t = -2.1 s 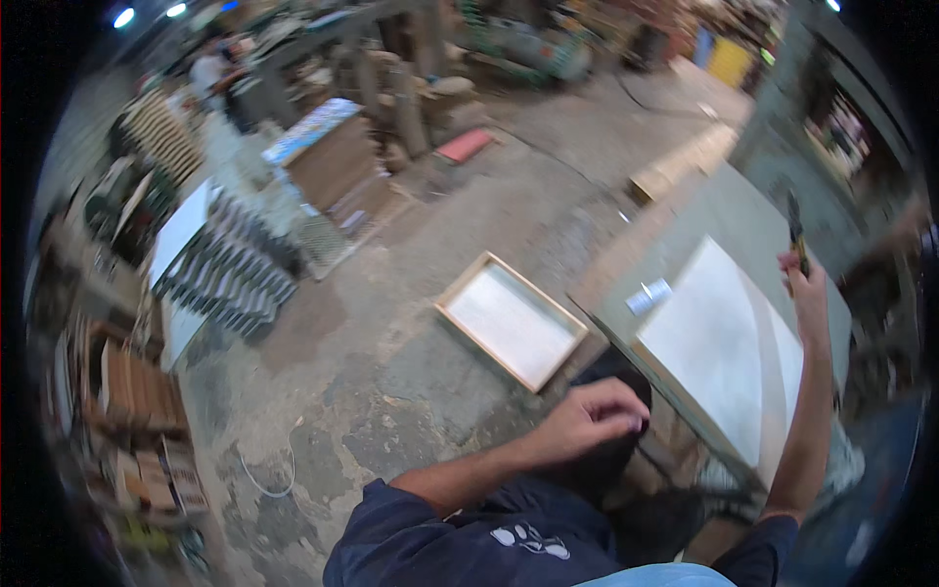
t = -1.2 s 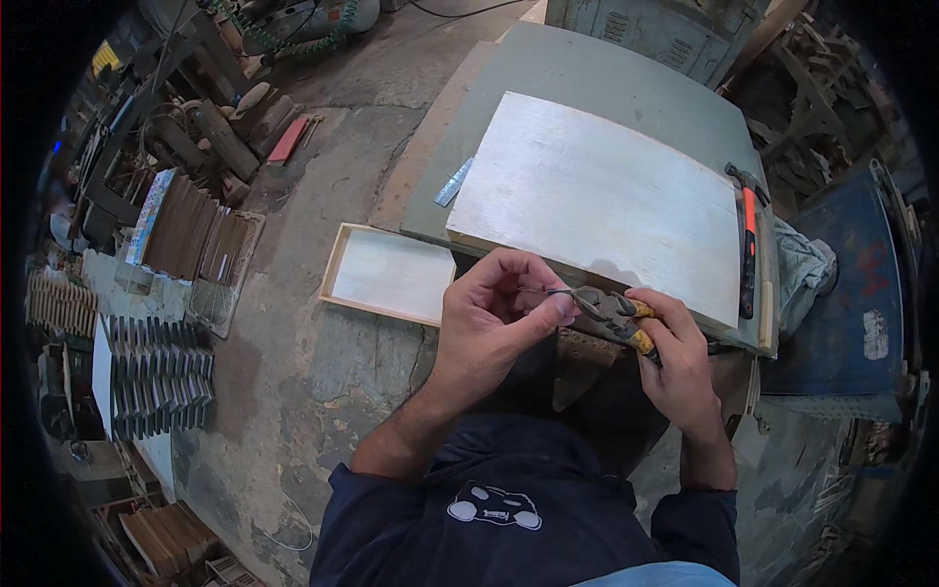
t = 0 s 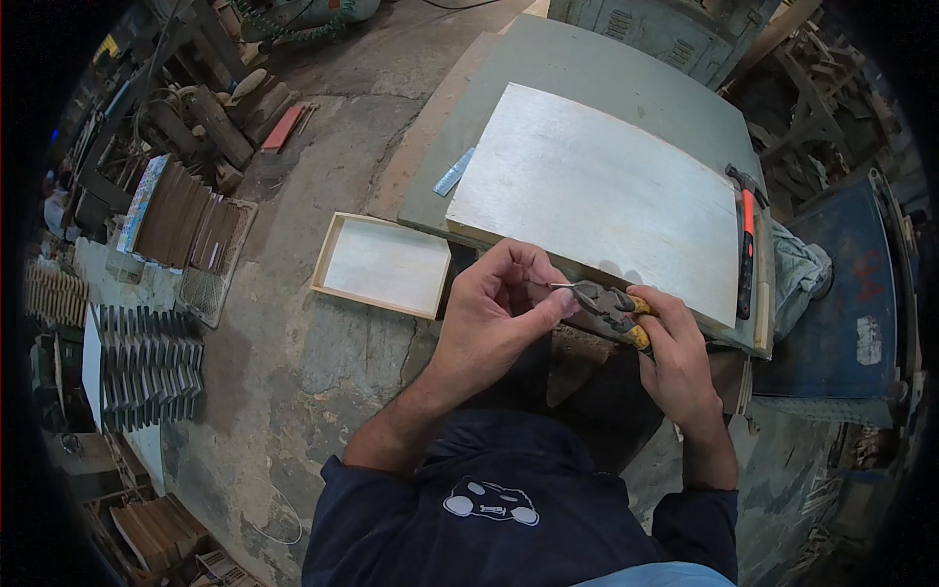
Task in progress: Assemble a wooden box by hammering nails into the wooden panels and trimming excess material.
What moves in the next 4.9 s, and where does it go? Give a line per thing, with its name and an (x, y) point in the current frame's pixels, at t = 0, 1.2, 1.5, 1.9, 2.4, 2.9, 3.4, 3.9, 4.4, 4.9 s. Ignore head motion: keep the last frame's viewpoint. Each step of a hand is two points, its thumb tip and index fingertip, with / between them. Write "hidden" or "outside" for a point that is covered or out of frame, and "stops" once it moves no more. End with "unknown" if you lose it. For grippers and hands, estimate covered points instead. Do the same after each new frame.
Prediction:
yellow-handled pliers: (618, 310) (621, 326) (678, 310) (666, 297) (636, 276) (671, 126) hidden hidden hidden hidden
orange-handled claw hammer: (748, 232) (748, 232) (748, 232) (748, 232) (748, 232) (748, 232) (748, 232) (748, 232) (748, 232) (748, 270)
small thin nail: (562, 285) hidden hidden hidden (585, 262) hidden hidden hidden hidden hidden
left hand: (563, 298)/(550, 276) (557, 293)/(559, 260) (433, 166)/(430, 157) (470, 181)/(469, 172) (580, 268)/(583, 255) (583, 281)/(586, 278) (687, 296)/(686, 291) stops
right hand: (642, 341)/(634, 316) (631, 349)/(627, 331) (677, 336)/(667, 322) (669, 329)/(669, 300) (676, 308)/(663, 284) (662, 120)/(675, 125) (752, 218)/(748, 206) (761, 254)/(755, 245) (764, 258)/(756, 249) (743, 239)/(741, 257)

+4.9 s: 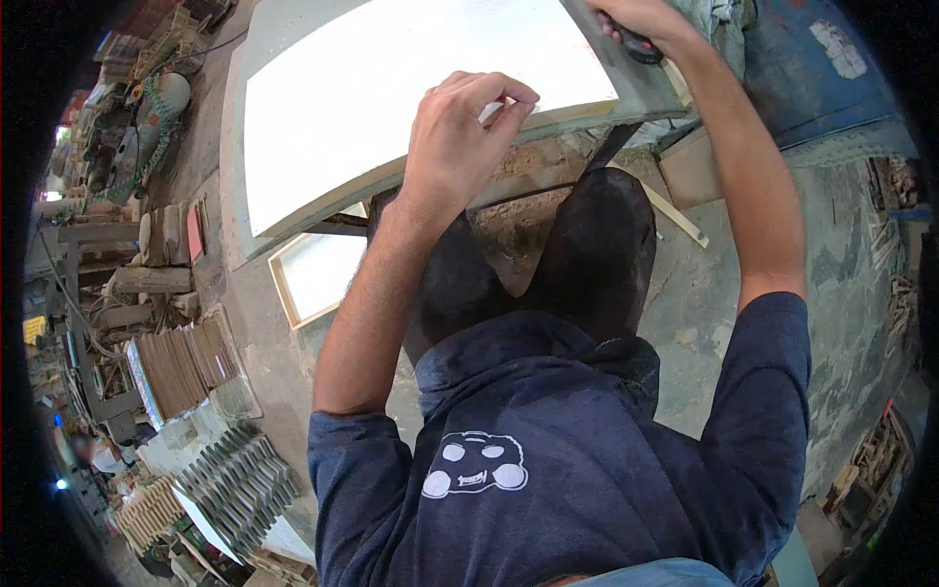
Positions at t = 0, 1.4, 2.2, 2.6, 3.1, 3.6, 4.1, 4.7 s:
orange-handled claw hammer: (624, 29) (669, 101) (679, 96) (700, 94) (700, 97) (660, 113) (659, 113) (693, 95)
left hand: (526, 105)/(526, 99) (529, 102)/(503, 60) (532, 104)/(529, 81) (525, 103)/(526, 94) (526, 104)/(532, 94) (523, 103)/(506, 62) (529, 103)/(509, 59) (519, 138)/(514, 111)
right hand: (591, 2)/(605, 21) (745, 193)/(715, 123) (747, 195)/(727, 128) (758, 194)/(744, 125) (757, 196)/(744, 126) (742, 199)/(718, 134) (744, 197)/(720, 127) (750, 200)/(732, 129)

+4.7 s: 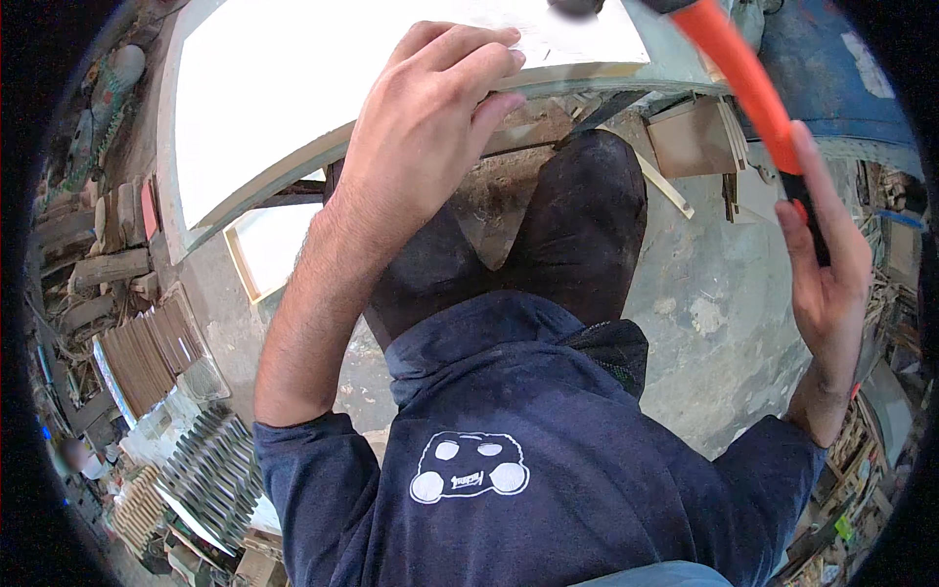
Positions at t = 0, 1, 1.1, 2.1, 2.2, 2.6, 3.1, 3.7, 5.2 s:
orange-handled claw hammer: (748, 81) (677, 92) (679, 87) (834, 108) (794, 111) (772, 115) (691, 106) (812, 95) (672, 75)
left hand: (513, 94)/(510, 61) (517, 105)/(512, 61) (515, 105)/(509, 62) (521, 103)/(511, 59) (518, 109)/(511, 65) (518, 103)/(507, 61) (511, 109)/(502, 67) (521, 110)/(509, 66) (537, 84)/(526, 35)
right hand: (783, 208)/(780, 128) (763, 212)/(759, 135) (756, 210)/(747, 132) (796, 221)/(825, 152) (769, 220)/(780, 148) (763, 228)/(770, 156) (738, 228)/(731, 151) (800, 213)/(821, 134) (740, 170)/(680, 158)

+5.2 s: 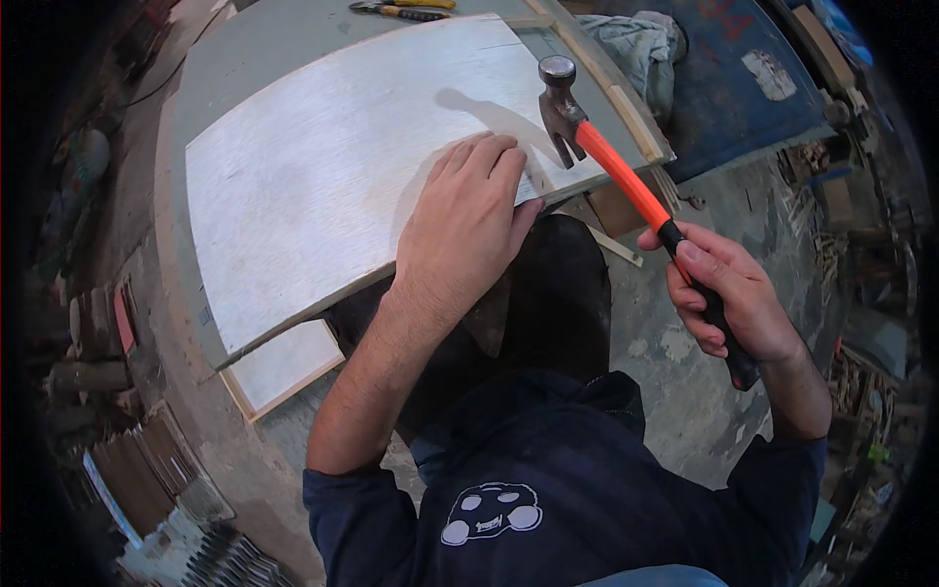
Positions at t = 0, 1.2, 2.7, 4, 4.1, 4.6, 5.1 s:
orange-handled claw hammer: (631, 183) (617, 198) (612, 204) (605, 212) (603, 205) (601, 218) (590, 230)
left hand: (528, 201)/(516, 162) (538, 199)/(527, 152) (540, 198)/(526, 159) (537, 196)/(525, 166) (537, 196)/(525, 166) (539, 192)/(535, 154) (539, 190)/(538, 157)
right hand: (686, 240)/(643, 240) (668, 262)/(620, 273) (649, 267)/(602, 266) (633, 276)/(589, 265) (631, 272)/(589, 263) (625, 287)/(583, 279) (601, 310)/(567, 292)

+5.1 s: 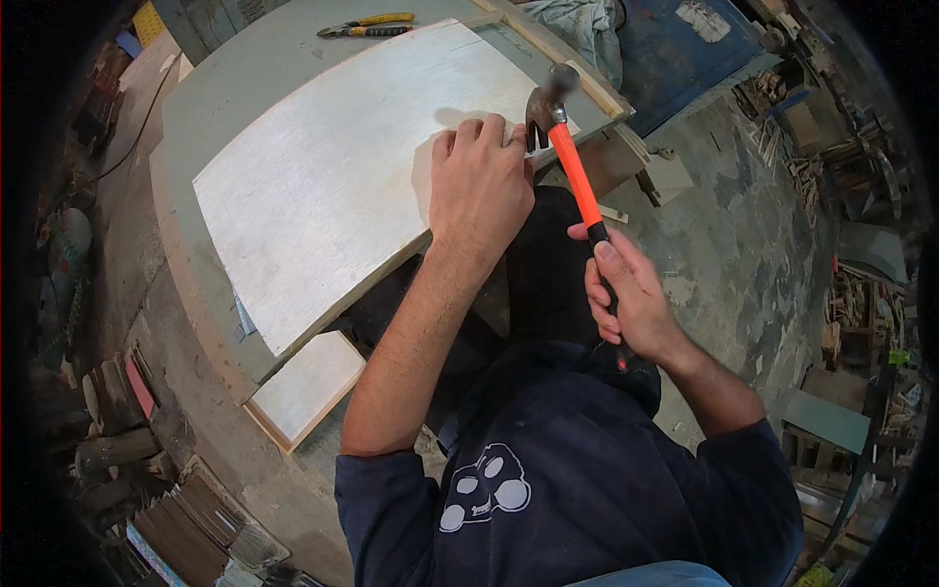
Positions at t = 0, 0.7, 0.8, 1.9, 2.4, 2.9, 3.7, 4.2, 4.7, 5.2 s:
orange-handled claw hammer: (577, 179) (571, 207) (569, 212) (618, 177) (615, 185) (633, 169) (654, 147) (685, 143) (675, 154) (616, 174)
left hand: (525, 158)/(518, 131) (518, 161)/(519, 135) (517, 161)/(518, 137) (515, 172)/(511, 132) (514, 173)/(510, 132) (514, 173)/(508, 130) (506, 174)/(503, 132) (512, 170)/(505, 125) (513, 170)/(503, 126) (513, 178)/(503, 126)
right hand: (602, 242)/(570, 237) (576, 266)/(553, 247) (573, 269)/(551, 247) (652, 228)/(635, 181) (644, 242)/(630, 193) (663, 226)/(654, 168) (676, 218)/(668, 157) (680, 221)/(676, 157) (672, 230)/(660, 172) (663, 233)/(644, 176)

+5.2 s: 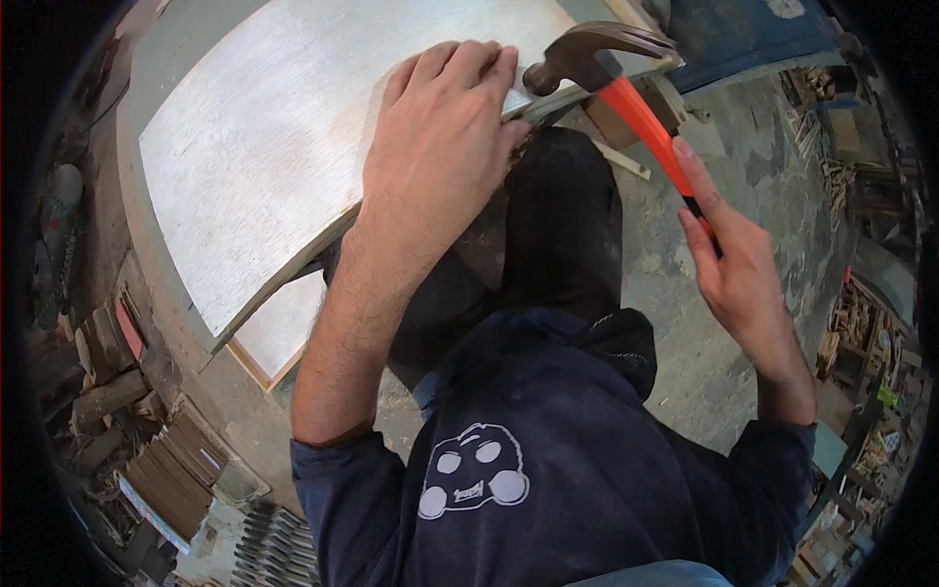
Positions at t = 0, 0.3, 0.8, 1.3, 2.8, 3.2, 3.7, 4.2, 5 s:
orange-handled claw hammer: (651, 135) (758, 116) (648, 131) (722, 100) outside outside outside hidden hidden
large wooden tray with white bottom panel: (337, 112) (337, 112) (337, 112) (337, 112) (342, 81) (335, 49) hidden hidden outside
left hand: (515, 119)/(509, 53) (512, 124)/(505, 55) (515, 132)/(506, 53) (515, 139)/(504, 54) (415, 155)/(449, 67) (398, 97)/(435, 6) unknown
right hand: (696, 220)/(688, 145) (745, 211)/(765, 131) (706, 216)/(686, 138) (729, 196)/(742, 110) (606, 29)/(604, 0) (566, 24)/outside (550, 16)/outside outside (616, 133)/(570, 83)

